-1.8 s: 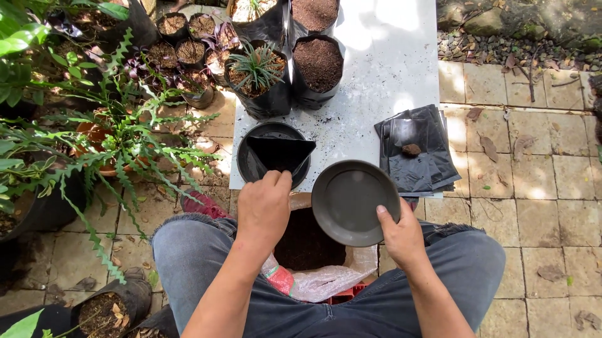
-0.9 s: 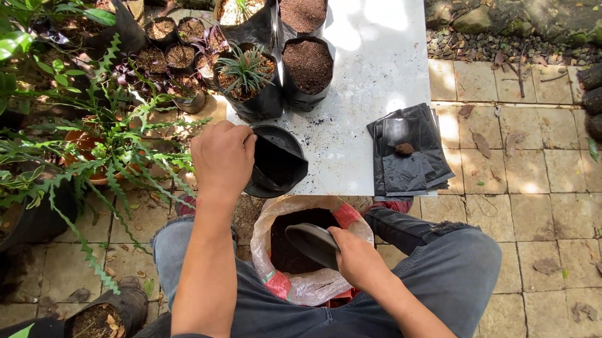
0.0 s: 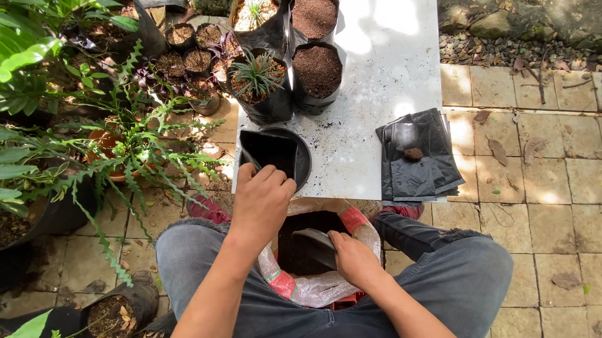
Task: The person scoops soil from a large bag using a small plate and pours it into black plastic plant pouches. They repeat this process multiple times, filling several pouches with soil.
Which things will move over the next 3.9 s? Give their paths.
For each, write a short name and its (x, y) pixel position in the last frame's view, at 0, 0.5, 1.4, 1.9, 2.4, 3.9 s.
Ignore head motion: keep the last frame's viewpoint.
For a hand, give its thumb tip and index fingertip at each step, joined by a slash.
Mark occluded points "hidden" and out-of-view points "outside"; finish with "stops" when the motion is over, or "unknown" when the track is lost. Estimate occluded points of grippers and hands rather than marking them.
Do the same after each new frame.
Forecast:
dark green round plate: (315, 246) (313, 247) (313, 247) (315, 245) (310, 228) hidden
black plastic plant pouch: (269, 154) (293, 163) (279, 156) (280, 160) (274, 164) (274, 164)
left hand: (269, 190)/(282, 200) (304, 179)/(274, 159) (293, 182)/(270, 175) (296, 203)/(266, 157) (273, 219)/(260, 241) (267, 231)/(264, 236)
right hand: (340, 249)/(330, 234) (337, 249)/(328, 234) (337, 249)/(327, 235) (336, 247)/(328, 232) (327, 231)/(321, 221) (317, 210)/(312, 207)

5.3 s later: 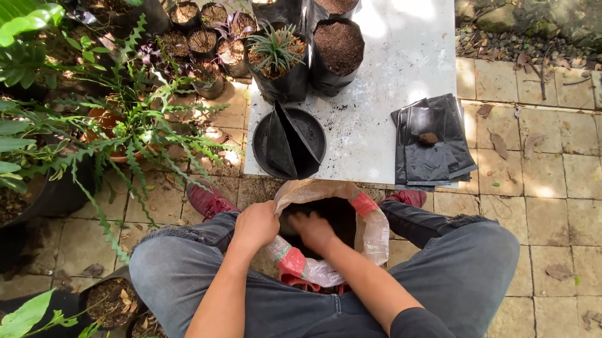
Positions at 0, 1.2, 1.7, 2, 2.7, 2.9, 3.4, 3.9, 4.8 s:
dark green round plate: (294, 223) hidden (329, 211) (321, 212) (302, 214) (296, 215) (300, 230) (302, 235) (348, 224)
right hand: (305, 229)/(291, 218) (336, 207)/(333, 200) (336, 225)/(336, 212) (346, 225)/(347, 210) (339, 217)/(339, 211) (308, 226)/(305, 214) (308, 244)/(293, 233) (308, 241)/(293, 237) (366, 214)/(360, 199)

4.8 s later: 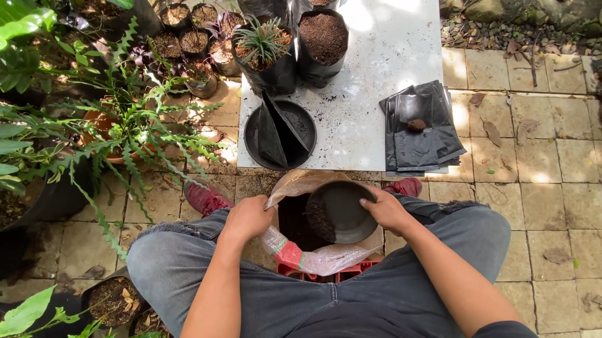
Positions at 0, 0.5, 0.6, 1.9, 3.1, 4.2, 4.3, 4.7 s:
dark green round plate: (342, 212) (346, 211) (346, 216) (313, 106) (296, 110) (270, 97) (268, 95) (279, 87)
black plastic plant pouch: (279, 132) (279, 132) (279, 132) (273, 147) (278, 150) (279, 138) (279, 137) (278, 129)
left hand: (273, 209)/(265, 214) (267, 178)/(260, 192) (258, 169)/(258, 184) (262, 127)/(263, 148) (254, 103)/(257, 121) (257, 120)/(257, 132) (257, 119)/(257, 132) (255, 122)/(253, 135)
right hand: (359, 201)/(353, 187) (363, 203)/(361, 193) (364, 203)/(361, 193) (345, 109)/(343, 87) (328, 108)/(322, 86) (304, 105)/(289, 75) (304, 106)/(287, 75) (318, 109)/(306, 75)

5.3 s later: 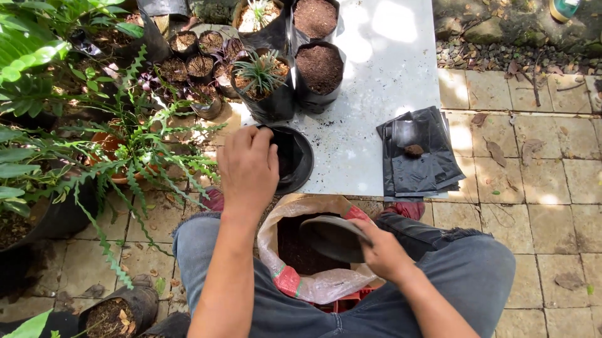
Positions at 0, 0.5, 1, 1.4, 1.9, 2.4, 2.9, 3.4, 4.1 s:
dark green round plate: (336, 238) (321, 244) (323, 246) (324, 247) (322, 248) (322, 249) (324, 243) hidden hidden
black plastic plant pouch: (285, 155) (281, 154) (267, 149) (274, 152) (270, 148) (283, 161) (276, 161) stops
left hand: (273, 148)/(268, 138) (273, 116)/(265, 116) (311, 170)/(300, 174) (303, 180)/(293, 181) (318, 173)/(313, 171) (278, 149)/(266, 152) (275, 229)/(256, 221) (267, 228)/(261, 237) (269, 226)/(266, 237)
right hand: (361, 239)/(349, 221) (342, 239)/(328, 224) (345, 239)/(330, 226) (346, 240)/(331, 227) (345, 241)/(330, 228) (343, 241)/(329, 230) (344, 244)/(335, 231) (321, 223)/(319, 214) (309, 222)/(311, 218)

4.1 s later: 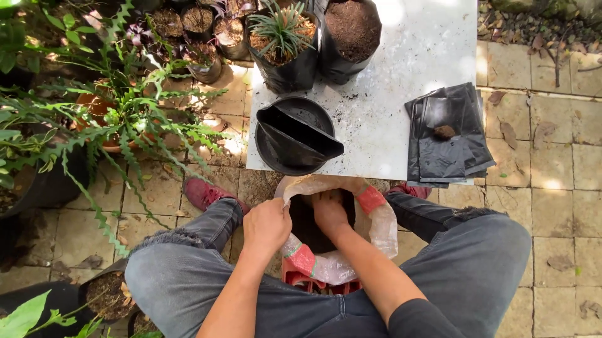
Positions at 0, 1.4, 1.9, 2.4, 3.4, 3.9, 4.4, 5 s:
dark green round plate: hidden (316, 215) (306, 225) (312, 218) (313, 225) (310, 232) (331, 223) (343, 223)
white and red soil sack: (335, 228) (338, 226) (337, 230) (336, 230) (332, 233) (332, 237) (339, 236) (342, 238)
left hand: (286, 207)/(281, 218) (280, 205)/(281, 214) (282, 210)/(278, 219) (295, 222)/(261, 209) (269, 253)/(268, 239) (280, 257)/(263, 234) (296, 222)/(283, 210) (292, 211)/(287, 212)
right hand: (321, 200)/(321, 196) (331, 218)/(326, 208) (329, 226)/(317, 214) (338, 211)/(327, 203) (342, 221)/(331, 211) (332, 223)/(322, 211) (351, 209)/(345, 199) (366, 209)/(360, 197)

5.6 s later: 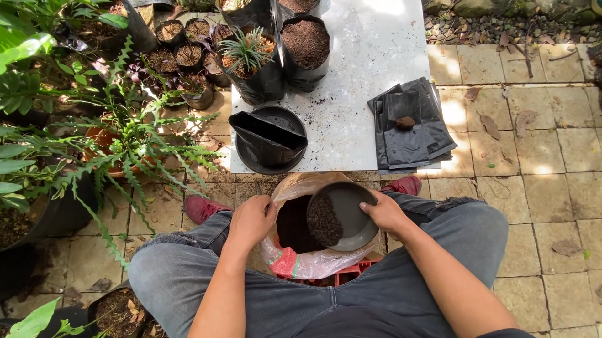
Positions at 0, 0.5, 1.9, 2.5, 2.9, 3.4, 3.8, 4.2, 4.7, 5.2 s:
dark green round plate: (342, 216) (339, 217) (298, 93) (285, 94) (281, 98) (279, 100) (276, 103) (273, 105) (272, 107) (267, 109)
black plastic plant pouch: (268, 138) (268, 138) (262, 146) (267, 149) (269, 151) (272, 153) (273, 153) stops
left hand: (275, 207)/(269, 212) (275, 208)/(269, 215) (255, 152)/(269, 139) (260, 152)/(270, 147) (256, 152)/(265, 145) stops
right hand: (359, 203)/(357, 193) (354, 207)/(355, 196) (326, 92)/(326, 79) (316, 88)/(312, 77) (313, 87)/(307, 78) (312, 91)/(306, 77) (309, 92)/(300, 77) (307, 94)/(296, 79) (308, 97)/(298, 81) (302, 98)/(290, 82)

